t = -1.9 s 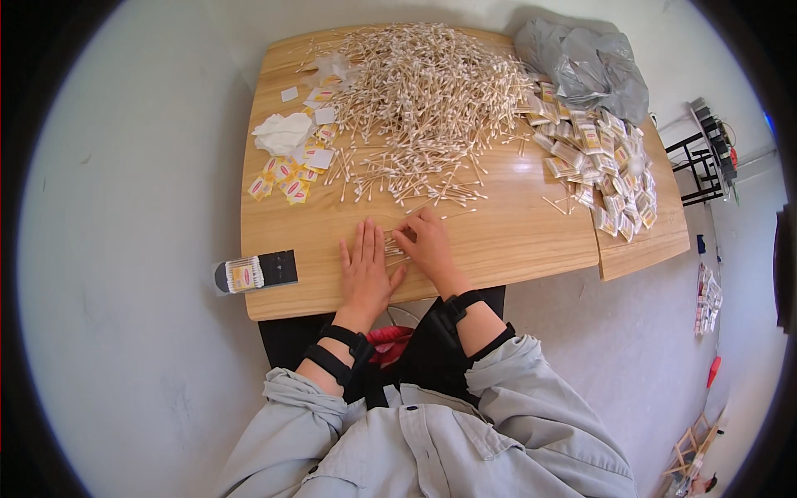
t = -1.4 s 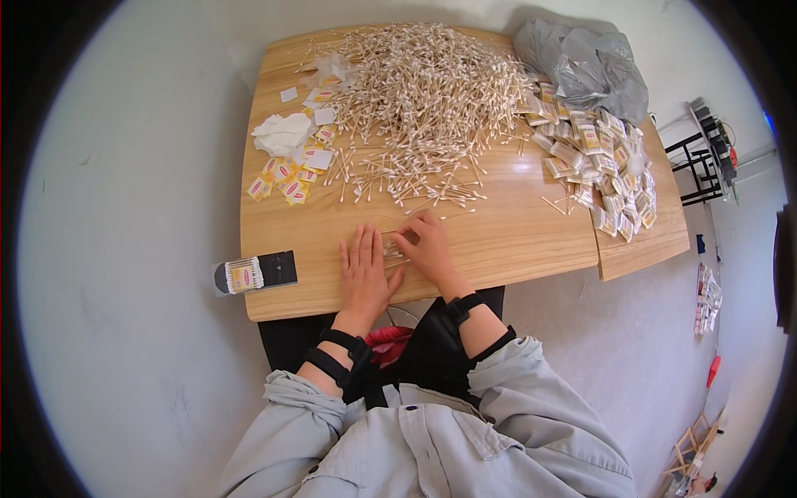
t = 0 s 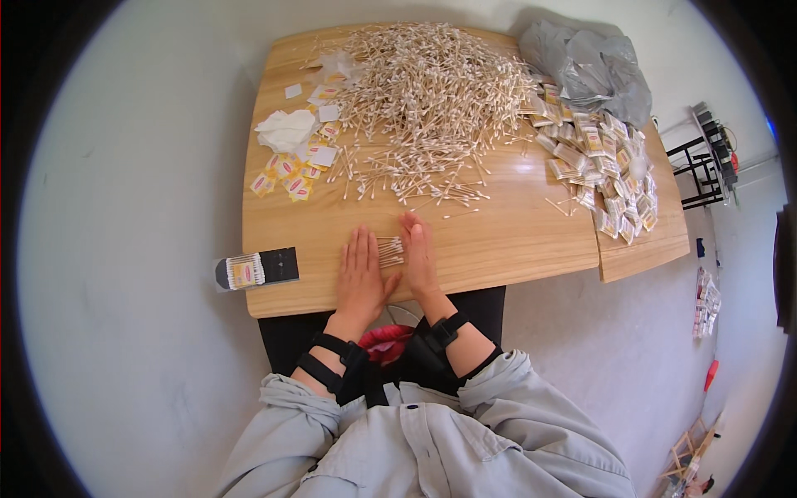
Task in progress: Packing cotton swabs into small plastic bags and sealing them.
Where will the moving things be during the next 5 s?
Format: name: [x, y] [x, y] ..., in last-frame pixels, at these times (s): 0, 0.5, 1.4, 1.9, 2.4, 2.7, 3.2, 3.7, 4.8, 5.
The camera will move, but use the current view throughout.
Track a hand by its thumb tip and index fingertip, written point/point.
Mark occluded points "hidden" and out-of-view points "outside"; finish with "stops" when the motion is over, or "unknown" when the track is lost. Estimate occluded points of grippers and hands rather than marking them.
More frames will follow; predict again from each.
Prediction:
row of cotton swabs: [386, 251] [382, 257] [380, 259] [382, 256] [384, 256] [383, 256] [376, 258] [319, 256] [337, 264] [338, 263]
left hand: [395, 275]/[372, 233] [386, 278]/[364, 240] [396, 310]/[370, 242] [395, 308]/[371, 240] [398, 307]/[374, 241] [400, 305]/[376, 241] [388, 290]/[366, 242] [343, 295]/[312, 245] [359, 316]/[323, 251] unknown
right hand: [416, 226]/[406, 212] [415, 229]/[409, 214] [415, 239]/[417, 229] [393, 230]/[391, 219] [413, 233]/[412, 224] [449, 231]/[451, 218] [385, 232]/[385, 217] [324, 236]/[326, 219] [357, 242]/[358, 233] [356, 242]/[356, 235]

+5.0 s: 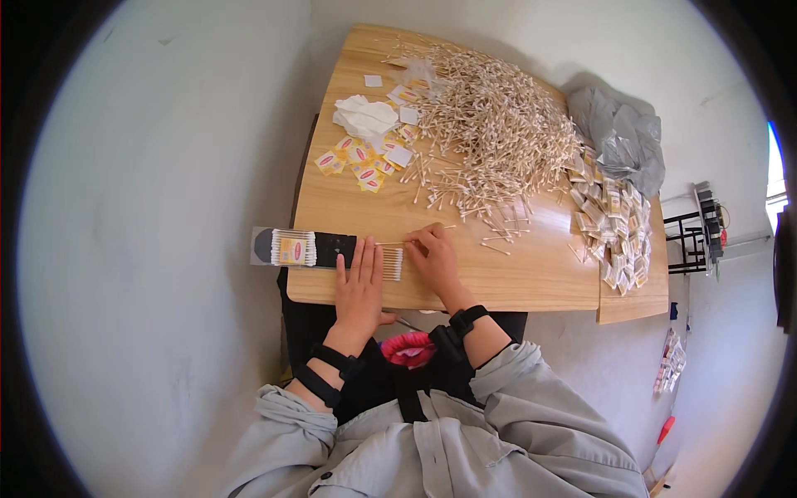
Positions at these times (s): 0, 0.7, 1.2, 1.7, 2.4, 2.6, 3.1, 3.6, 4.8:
row of cotton swabs: [385, 263] [384, 263] [363, 253] [347, 254] [351, 254] [350, 255] [350, 254] [349, 253] [337, 257]
right hand: [408, 246]/[409, 239] [407, 232]/[398, 222] [381, 226]/[379, 212] [370, 230]/[373, 206] [377, 230]/[395, 203] [362, 233]/[386, 202] [359, 234]/[390, 200] [363, 231]/[367, 200] [355, 230]/[355, 203]

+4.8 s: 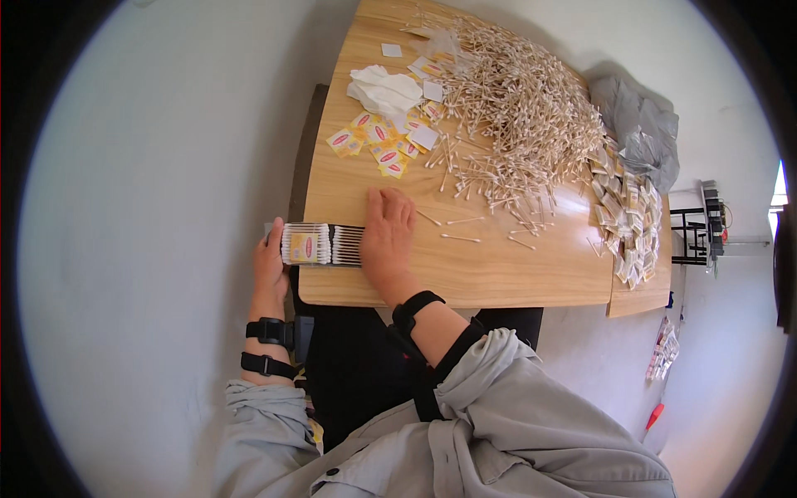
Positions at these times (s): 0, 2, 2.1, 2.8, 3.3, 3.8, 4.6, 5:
row of cotton swabs: [350, 245] [308, 245] [306, 246] [299, 245] hidden hidden hidden hidden
row of cotton swabs: hidden hidden hidden hidden [449, 226] [454, 244] [471, 248] [480, 250]
left hand: [277, 218]/[288, 226] [276, 220]/[285, 228] [275, 220]/[284, 228] [261, 230]/[256, 231] [425, 259]/[423, 218] [460, 280]/[461, 239] unknown
right hand: [374, 218]/[374, 188] [331, 225]/[337, 202] [327, 225]/[334, 202] [389, 238]/[398, 212] [462, 238]/[468, 229] [512, 247]/[525, 232] [507, 228]/[511, 223] [491, 249]/[492, 241]

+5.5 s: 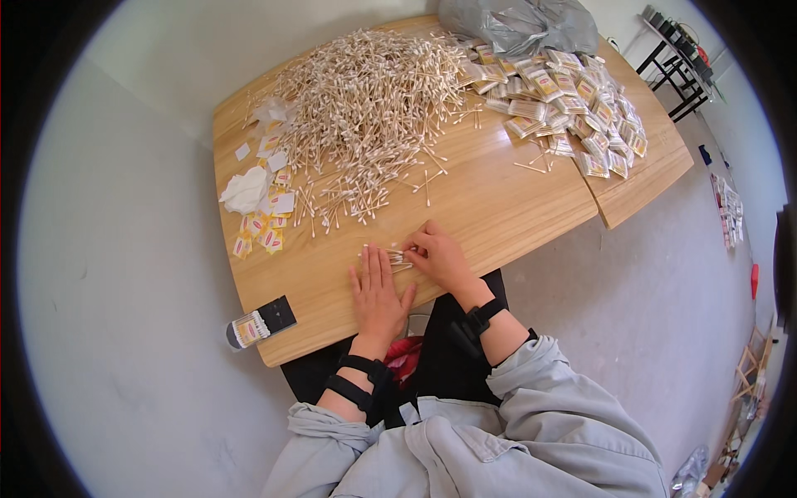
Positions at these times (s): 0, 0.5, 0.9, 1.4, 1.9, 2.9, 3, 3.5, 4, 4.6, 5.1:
right hand: [408, 256]/[408, 248] [406, 260]/[408, 255] [403, 259]/[407, 254] [402, 269]/[404, 263] [401, 265]/[403, 261] [407, 271]/[411, 264] [407, 269]/[410, 263] [405, 263]/[407, 254] [408, 231]/[405, 221] [433, 195]/[439, 191] [414, 218]/[416, 214]

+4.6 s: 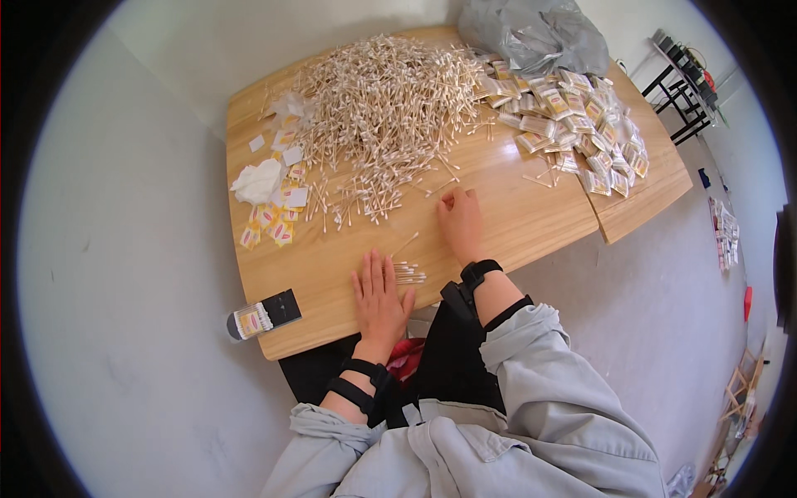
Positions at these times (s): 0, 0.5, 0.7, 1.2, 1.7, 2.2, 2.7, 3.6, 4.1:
row of cotton swabs: [402, 273] [401, 272] [397, 271] [398, 269] [386, 276] [382, 283] [381, 282] [377, 281] [375, 280]
left hand: [411, 291]/[386, 258] [411, 290]/[384, 257] [410, 290]/[366, 256] [402, 295]/[361, 255] [403, 302]/[369, 263] [397, 319]/[367, 272] [380, 301]/[367, 270] unknown
right hand: [442, 202]/[448, 198] [424, 222]/[425, 219] [410, 240]/[410, 237] [422, 241]/[414, 230] [408, 238]/[396, 228] [381, 222]/[391, 206] [392, 237]/[394, 231] [391, 248]/[388, 246] [397, 238]/[389, 231]

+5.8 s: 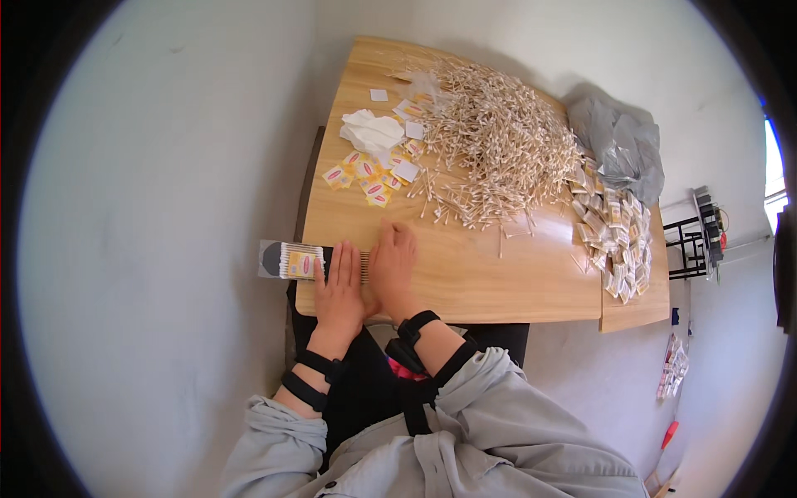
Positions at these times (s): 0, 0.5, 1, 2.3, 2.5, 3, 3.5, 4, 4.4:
row of cotton swabs: [361, 266] [356, 265] [347, 265] [340, 266] [335, 266] [324, 267] [329, 267] [304, 264] [302, 265]
left hand: [377, 301]/[353, 249] [377, 302]/[351, 250] [303, 265]/[273, 237] [284, 246]/[295, 251] [285, 246]/[296, 252] [279, 243]/[285, 250] [271, 243]/[280, 255] [281, 242]/[287, 254] [275, 243]/[285, 251]
right hand: [383, 243]/[386, 221] [368, 244]/[375, 221] [372, 242]/[373, 220] [362, 243]/[363, 219] unknown

